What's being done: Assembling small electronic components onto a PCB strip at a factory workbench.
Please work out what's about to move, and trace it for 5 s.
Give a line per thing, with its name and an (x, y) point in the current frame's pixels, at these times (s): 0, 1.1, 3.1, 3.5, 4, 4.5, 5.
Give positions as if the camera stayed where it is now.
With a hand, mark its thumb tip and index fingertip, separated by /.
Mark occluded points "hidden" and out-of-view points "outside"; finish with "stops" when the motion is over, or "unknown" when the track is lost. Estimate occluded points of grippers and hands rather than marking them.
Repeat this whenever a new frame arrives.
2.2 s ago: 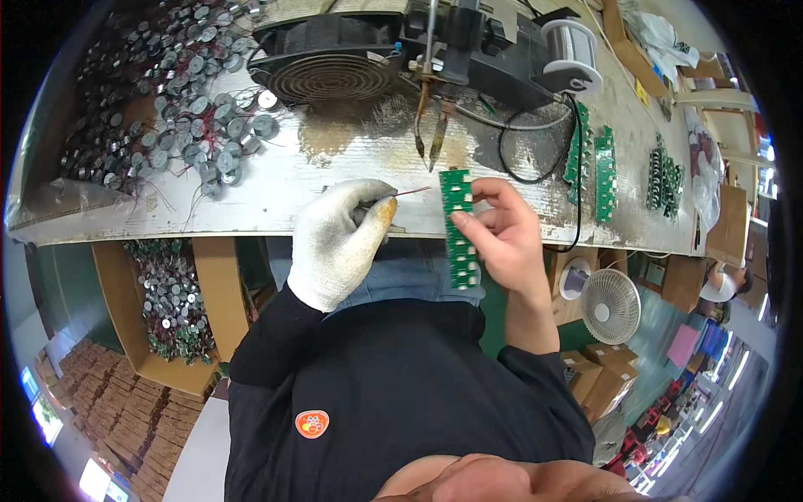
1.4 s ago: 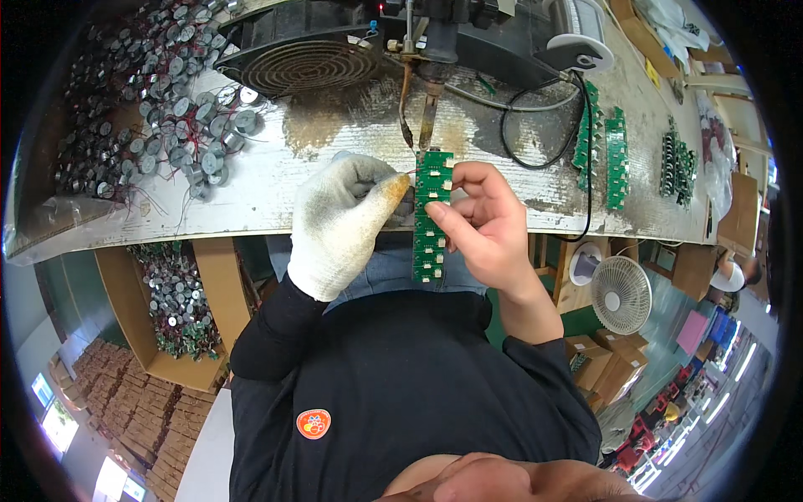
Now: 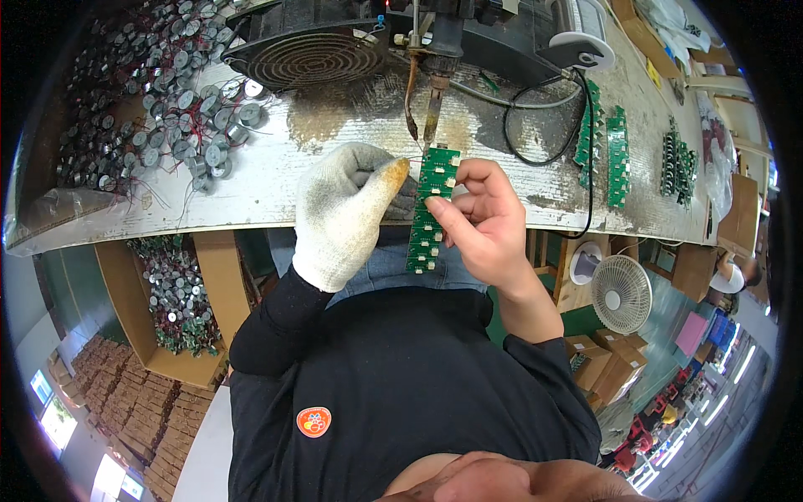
green PCB strip: (433, 210) (451, 178) (434, 190) stops
left hand: (398, 168)/(393, 170) (245, 136)/(221, 113) (413, 174)/(410, 172) (413, 168)/(412, 172) (414, 173)/(413, 176) (402, 166)/(405, 169) (405, 165)/(409, 169)
right hand: (435, 207)/(448, 179) (443, 191)/(463, 137) (436, 205)/(447, 148) (437, 202)/(448, 144) (436, 204)/(446, 151) stops

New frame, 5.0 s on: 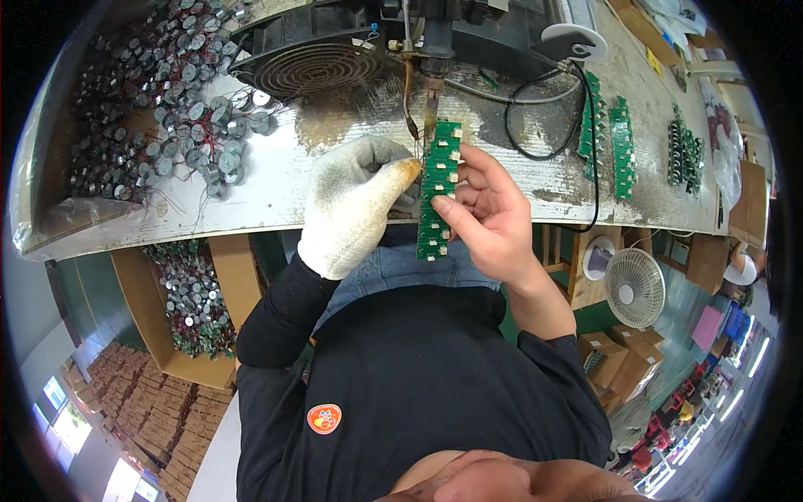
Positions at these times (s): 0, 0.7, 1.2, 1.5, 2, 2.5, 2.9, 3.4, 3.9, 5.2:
green PCB strip: (439, 191) (440, 191) (439, 194) (444, 186) (467, 152) (465, 152) (460, 150) (443, 165) (439, 174) hidden
left hand: (409, 165)/(414, 169) (410, 161)/(418, 165) (410, 165)/(415, 169) (379, 178)/(372, 167) (290, 123)/(267, 114) (290, 181)/(276, 176) (276, 164)/(272, 153) (381, 169)/(382, 163) (405, 162)/(410, 164) (408, 160)/(413, 164)
right hand: (441, 205)/(449, 150) (442, 206)/(452, 150) (442, 207)/(450, 154) (449, 196)/(459, 146) (470, 153)/(478, 116) (470, 153)/(479, 115) (456, 168)/(474, 115) (442, 193)/(462, 128) (440, 208)/(456, 134) unknown

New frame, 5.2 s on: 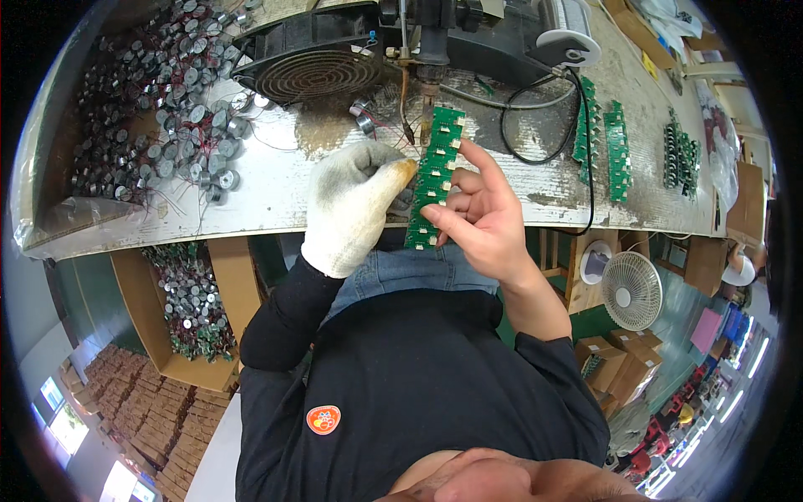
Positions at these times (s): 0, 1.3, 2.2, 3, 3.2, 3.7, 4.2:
green PCB strip: hidden (432, 180) (446, 157) stops
left hand: (404, 164)/(409, 168) (402, 168)/(403, 173) (274, 133)/(269, 123) (376, 184)/(371, 175) (392, 181)/(387, 174) (392, 176)/(399, 176) (386, 169)/(396, 173)

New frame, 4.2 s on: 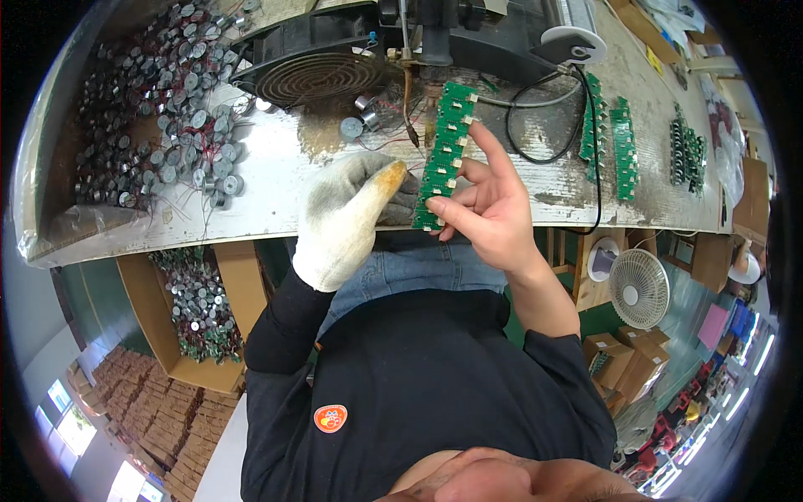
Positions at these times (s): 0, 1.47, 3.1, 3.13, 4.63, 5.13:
green PCB strip: (445, 156) hidden (454, 140) stops
left hand: (391, 171)/(402, 174) (392, 161)/(402, 162) (252, 173)/(226, 173) (252, 176)/(229, 175) (397, 178)/(394, 177) (402, 168)/(405, 166)

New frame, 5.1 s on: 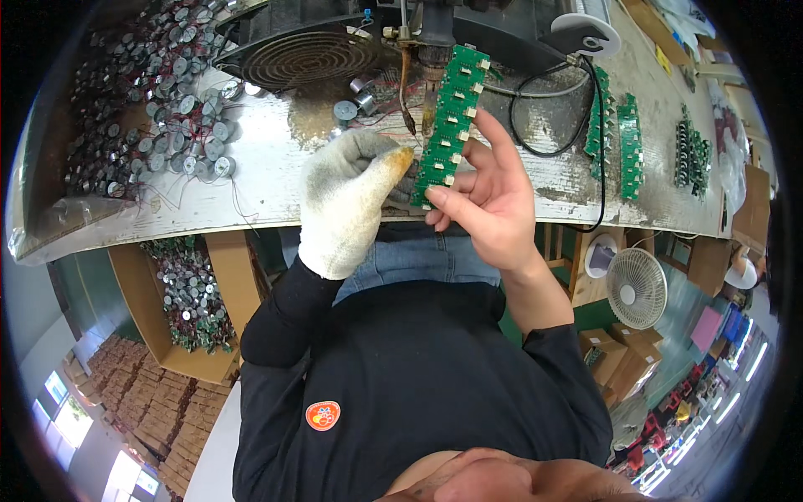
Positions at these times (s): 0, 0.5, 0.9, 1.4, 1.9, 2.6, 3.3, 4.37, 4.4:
left hand: (398, 157)/(401, 154) (396, 149)/(400, 148) (401, 156)/(401, 159) (406, 155)/(404, 159) (397, 165)/(391, 165) (394, 169)/(392, 158) (407, 159)/(402, 158) (368, 167)/(360, 151) (358, 169)/(348, 149)

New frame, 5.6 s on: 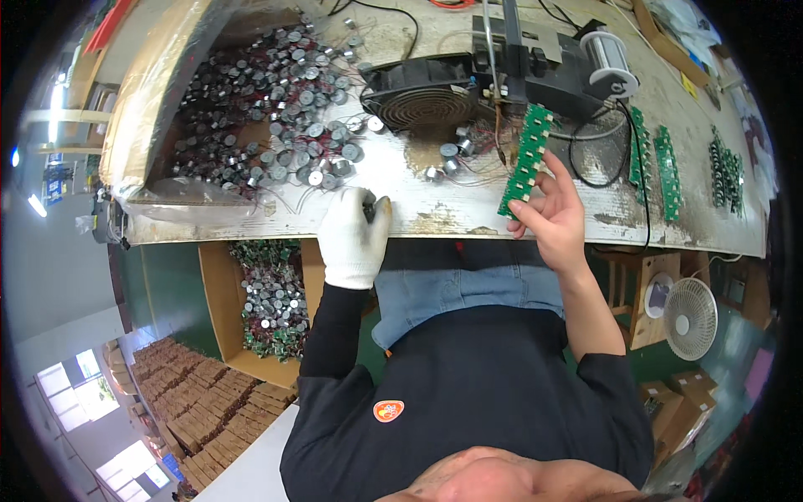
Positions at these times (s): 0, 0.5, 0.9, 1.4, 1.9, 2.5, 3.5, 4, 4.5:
small silver wired motor: (369, 210) (357, 212) (381, 188) (461, 214) hidden hidden hidden hidden hidden
left hand: (384, 202)/(369, 201) (376, 206)/(366, 200) (368, 181)/(357, 175) (458, 199)/(458, 188) (487, 200)/(483, 194) (495, 189)/(493, 195) (487, 187)/(490, 194) (484, 185)/(485, 188) unknown

